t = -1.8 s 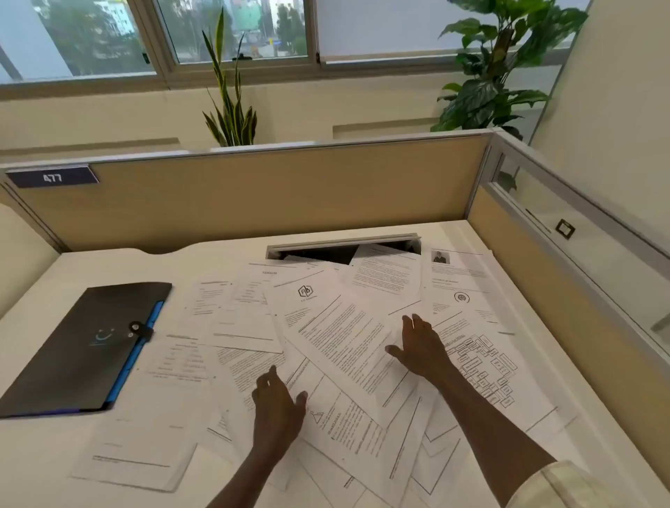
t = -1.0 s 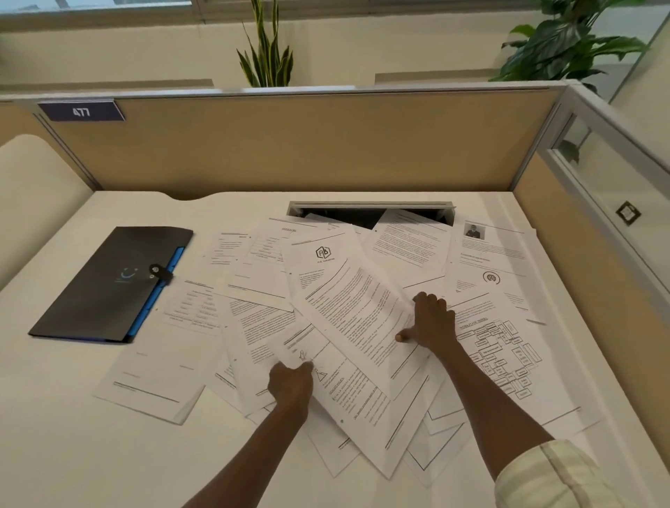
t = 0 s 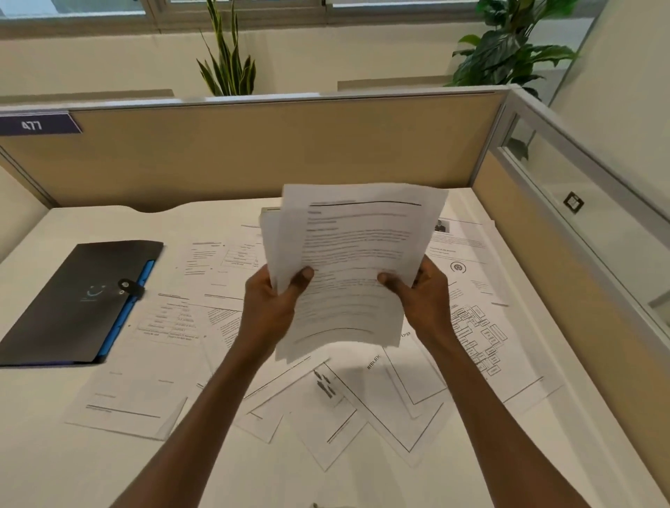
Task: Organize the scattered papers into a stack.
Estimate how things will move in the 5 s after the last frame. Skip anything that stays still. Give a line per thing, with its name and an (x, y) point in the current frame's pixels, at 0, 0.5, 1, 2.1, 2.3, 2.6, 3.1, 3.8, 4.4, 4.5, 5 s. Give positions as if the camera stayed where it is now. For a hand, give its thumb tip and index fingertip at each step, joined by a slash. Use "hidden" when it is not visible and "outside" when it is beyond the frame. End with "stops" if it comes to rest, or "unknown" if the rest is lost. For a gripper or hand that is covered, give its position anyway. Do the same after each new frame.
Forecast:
dense text sheets: (351, 267) (334, 299) (320, 313) (322, 300) (324, 297) (324, 288) hidden hidden hidden hidden hidden
sheets with flowchart page: (482, 340) (482, 340) (466, 342) (470, 259) (475, 231) (411, 258) (366, 256) (357, 285) (289, 272) (281, 272) (262, 286)
bordered chapter title sheets: (414, 372) (414, 372) (414, 372) (414, 372) (414, 372) (414, 372) (414, 372) (414, 372) (425, 331) (425, 330) (398, 347)
left hand: (311, 271)/(309, 260) (313, 316)/(306, 314) (301, 323)/(296, 316) (301, 305)/(299, 301) (303, 297)/(301, 291) (325, 287)/(324, 282) (331, 255)/(336, 253) (335, 294)/(331, 280) (270, 285)/(262, 274) (260, 287)/(252, 277) (242, 301)/(233, 293)
right hand: (379, 275)/(393, 257) (411, 337)/(429, 307) (481, 348)/(523, 335) (503, 266)/(504, 268) (514, 241)/(516, 247) (452, 261)/(453, 268) (396, 271)/(406, 262) (385, 307)/(395, 286) (442, 344)/(464, 343) (442, 342)/(466, 347) (420, 369)/(445, 355)

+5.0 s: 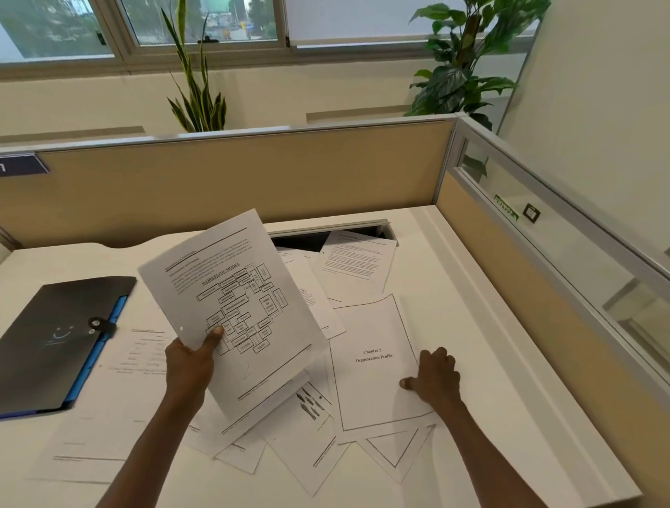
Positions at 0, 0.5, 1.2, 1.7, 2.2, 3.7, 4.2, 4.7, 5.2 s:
sheets with flowchart page: (239, 311) (248, 317) (289, 317) hidden hidden hidden hidden hidden hidden
bordered chapter title sheets: (375, 359) (397, 363) (391, 261) (331, 301) (333, 280) (285, 317) (293, 319) hidden hidden
sheet with half page of text: (356, 262) (356, 262) hidden hidden hidden (393, 305) (366, 266) (340, 295) (332, 294)
left hand: (219, 328)/(210, 321) (229, 331)/(224, 325) (277, 319)/(275, 312) (301, 319)/(310, 316) (305, 287)/(293, 275) (266, 303)/(256, 294) (276, 307)/(264, 298) (296, 284)/(314, 292) (325, 307)/(310, 290)
right hand: (400, 381)/(422, 365) (433, 380)/(446, 366) (427, 293)/(434, 279) (362, 322)/(364, 307) (361, 296)/(370, 285) (424, 328)/(446, 317) (408, 296)/(409, 294) (366, 306)/(369, 292) (359, 313)/(369, 298)

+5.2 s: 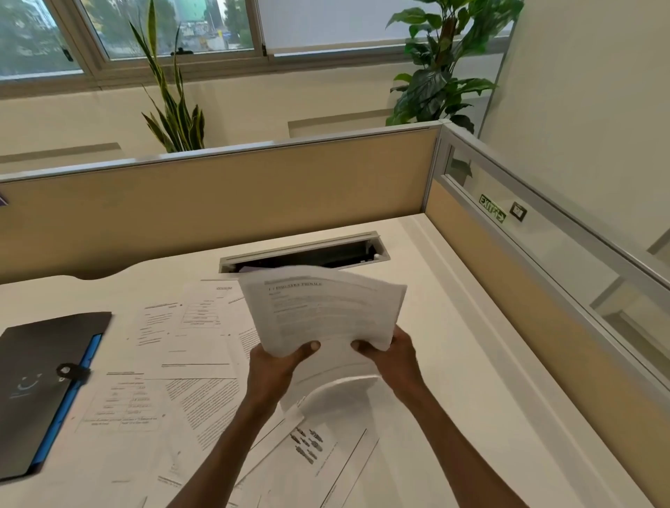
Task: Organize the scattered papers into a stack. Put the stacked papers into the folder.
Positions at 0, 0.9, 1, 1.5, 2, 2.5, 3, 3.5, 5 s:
sheet with half page of text: (322, 325) (430, 316) (429, 333) (426, 339) stops
sheets with hexagon logo page: (262, 334) (262, 334) (262, 334) (262, 334) (239, 345) (199, 403) (172, 450) (97, 464) (106, 421)
sheet with engine part illustrations: (308, 444) (308, 444) (308, 444) (308, 444) (308, 444) (308, 444) (308, 444) (308, 444) (231, 358)
left hand: (316, 345)/(299, 324) (256, 390)/(253, 381) (229, 405)/(225, 397) (168, 454)/(142, 447) (179, 416)/(153, 421) (164, 411)/(176, 416) (155, 466)/(163, 444) (89, 477)/(90, 454) (92, 430)/(95, 419)
right hand: (353, 345)/(363, 328) (454, 329)/(462, 318) (452, 337)/(478, 329) (331, 359)/(347, 333) (289, 376)/(302, 356) (279, 405)/(275, 397) (234, 413)/(242, 406) (182, 418)/(184, 401) (272, 323)/(278, 318)

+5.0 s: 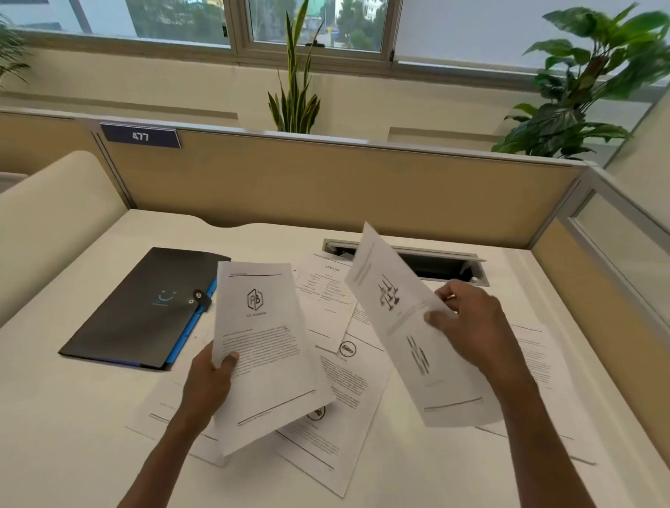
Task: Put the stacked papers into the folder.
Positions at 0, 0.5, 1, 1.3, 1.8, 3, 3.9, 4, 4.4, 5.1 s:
sheet with engine part illustrations: (410, 330) (295, 342) (257, 343) (237, 332) (244, 328) (249, 329) hidden hidden hidden hidden
sheets with annexure form page: (325, 299) (325, 299) (325, 299) (320, 291) (334, 295) (408, 212) (322, 312) (320, 297) (316, 331) (288, 316)
sheet with two round vehicle icons: (335, 393) (335, 393) (335, 393) (335, 393) (335, 393) (335, 393) (335, 393) (335, 393) (335, 393) (345, 405)
left hand: (235, 351)/(235, 343) (271, 354)/(276, 355) (234, 345)/(234, 339) (212, 337)/(210, 327) (218, 333)/(216, 327) (220, 332)/(222, 323) (260, 296)/(297, 302) (284, 300)/(298, 292) (299, 342)/(287, 319) (267, 319)/(256, 310)
right hand: (424, 311)/(434, 309) (343, 322)/(351, 323) (321, 312)/(336, 312) (342, 307)/(384, 313) (351, 310)/(389, 315) (443, 247)/(454, 247) (362, 320)/(370, 311) (366, 309)/(374, 299) (350, 339)/(359, 332) (368, 416)/(387, 381)

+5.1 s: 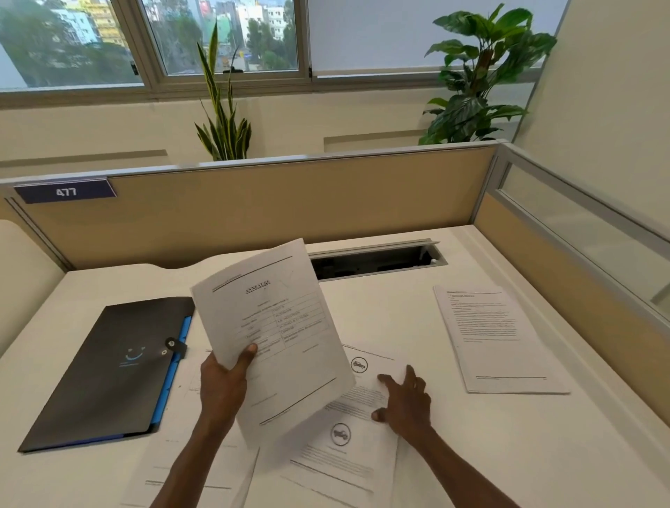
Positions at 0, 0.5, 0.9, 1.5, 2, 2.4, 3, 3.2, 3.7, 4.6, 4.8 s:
sheets with annexure form page: (274, 337) (257, 349) (247, 338) (245, 332) hidden hidden hidden hidden hidden hidden hidden
sheet with two round vehicle icons: (349, 408) (370, 406) (384, 381) (327, 323) (327, 312) (338, 342) (439, 314) (472, 307) (493, 333) stops
sheets with table form page: (183, 445) (183, 445) (183, 445) (183, 445) (183, 445) (183, 445) (183, 445) (183, 445) (183, 445) (183, 445) (186, 365)
left hand: (253, 346)/(240, 340) (235, 359)/(221, 355) (226, 356)/(219, 351) (274, 335)/(272, 329) (311, 316)/(306, 305) (328, 366)/(320, 355) (409, 330)/(411, 328) (432, 328)/(435, 323) (465, 344)/(462, 338) (222, 398)/(212, 380) (222, 406)/(203, 390)
right hand: (372, 412)/(381, 375) (384, 411)/(418, 368) (404, 378)/(413, 363) (360, 306)/(366, 299) (363, 305)/(369, 299) (371, 360)/(371, 344) (484, 324)/(488, 313) (517, 319)/(522, 310) (532, 342)/(539, 335) (340, 347)/(358, 335) (292, 366)/(321, 345)

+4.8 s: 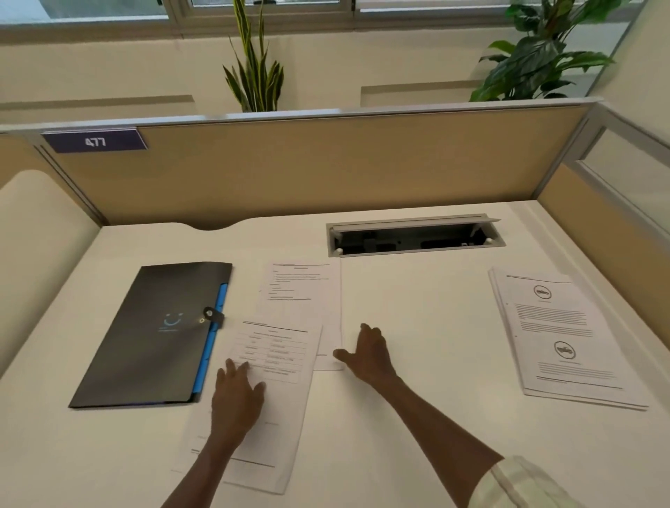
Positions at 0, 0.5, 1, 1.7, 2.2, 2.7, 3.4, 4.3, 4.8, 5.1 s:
sheets with table form page: (256, 396) (297, 372) (309, 335) (336, 311) (342, 317) (371, 306) (516, 322) (532, 343) (486, 348) (457, 308)
left hand: (262, 383)/(243, 364) (279, 369)/(270, 349) (278, 309)/(268, 303) (302, 309)/(289, 299) (315, 319)/(299, 308) (346, 312)/(335, 303) (479, 317)/(484, 316) (518, 339)/(492, 318) (473, 335)/(436, 324) (469, 309)/(452, 298)
right hand: (336, 349)/(366, 328) (325, 345)/(337, 336) (344, 315)/(347, 304) (373, 305)/(384, 285) (376, 314)/(384, 291) (416, 306)/(425, 297) (559, 305)/(574, 296) (566, 331)/(598, 334) (523, 339)/(532, 328) (507, 310)/(514, 290)

